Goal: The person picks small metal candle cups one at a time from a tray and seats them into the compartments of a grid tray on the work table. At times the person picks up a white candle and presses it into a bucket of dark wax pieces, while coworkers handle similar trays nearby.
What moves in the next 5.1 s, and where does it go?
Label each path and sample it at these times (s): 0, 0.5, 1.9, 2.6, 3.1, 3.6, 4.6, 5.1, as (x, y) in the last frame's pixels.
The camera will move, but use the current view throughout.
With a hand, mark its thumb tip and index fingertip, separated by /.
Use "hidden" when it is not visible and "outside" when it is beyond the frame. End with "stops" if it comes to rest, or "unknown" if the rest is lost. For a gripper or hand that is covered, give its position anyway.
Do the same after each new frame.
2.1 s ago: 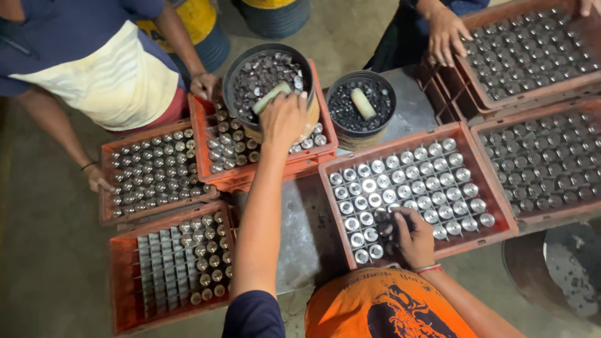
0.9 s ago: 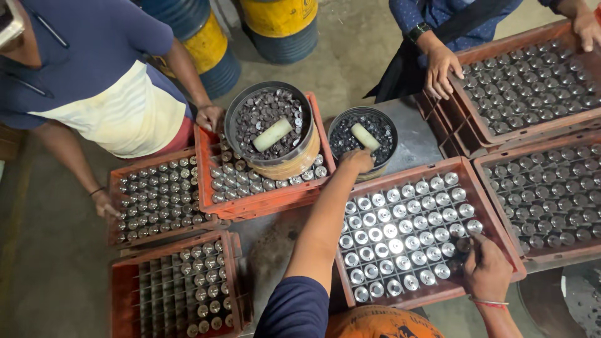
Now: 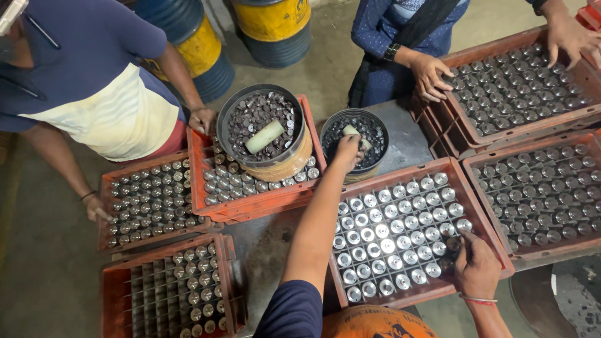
handful of small dark pieces: (361, 150) (345, 146) (359, 275) (360, 269) (363, 263) (367, 268) stops
left hand: (363, 128)/(369, 131) (342, 127)/(349, 133) (356, 260)/(362, 266) (363, 254)/(368, 262) (358, 246)/(366, 256) (365, 246)/(373, 259) (365, 242)/(374, 263) (362, 241)/(375, 261)
right hand: (464, 241)/(464, 231) (465, 237)/(467, 231) (365, 194)/(364, 193) (350, 207)/(351, 206) (369, 249)/(367, 248) (384, 257)/(380, 245) (387, 196)/(383, 193) (374, 218)/(375, 208)

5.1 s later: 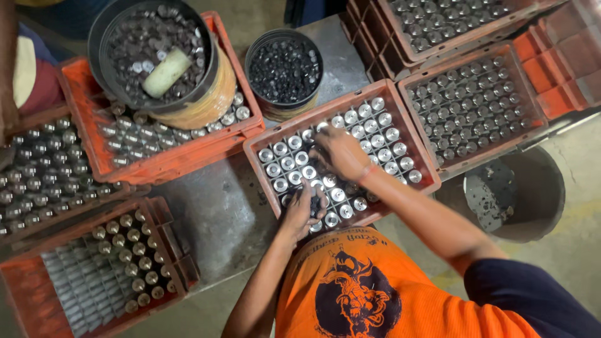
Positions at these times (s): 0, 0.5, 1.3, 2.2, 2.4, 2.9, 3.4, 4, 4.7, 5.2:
left hand: (305, 179)/(320, 195) (306, 181)/(327, 199) (315, 187)/(323, 191) (313, 183)/(320, 188) (323, 188)/(324, 190) (323, 190)/(323, 190) (301, 186)/(314, 188) (314, 185)/(319, 187) (313, 188)/(324, 199) (322, 193)/(327, 194)
right hand: (315, 154)/(315, 143) (319, 169)/(318, 164) (317, 180)/(312, 173) (343, 149)/(334, 145) (336, 148)/(334, 145) (330, 195)/(314, 180) (330, 170)/(322, 163) (326, 174)/(317, 164) (338, 176)/(335, 169) (338, 159)/(339, 159)

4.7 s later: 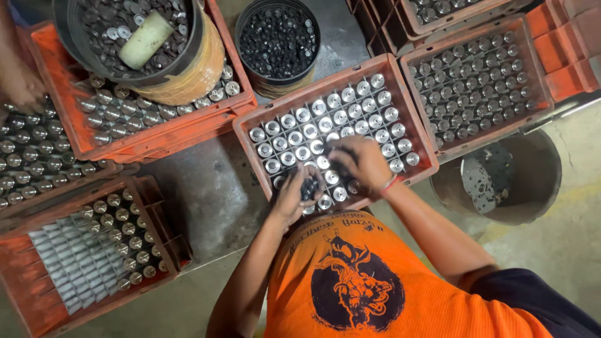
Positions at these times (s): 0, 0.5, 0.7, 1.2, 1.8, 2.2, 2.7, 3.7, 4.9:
handful of small dark pieces: (310, 187) (313, 186) (312, 185) (313, 187) (297, 192) hidden hidden (324, 212) (330, 209)
left hand: (307, 169)/(318, 180) (316, 174)/(321, 176) (315, 169)/(319, 173) (314, 173)/(316, 173) (302, 173)/(313, 175) (312, 196)/(314, 191) (304, 193)/(314, 187) (324, 204)/(335, 212) (323, 203)/(327, 193)
right hand: (333, 157)/(329, 150) (334, 139)/(334, 139) (332, 144)/(331, 138) (316, 191)/(310, 164) (338, 159)/(331, 145) (340, 156)/(341, 145) (331, 166)/(322, 158) (334, 216)/(330, 207) (338, 224)/(326, 197)

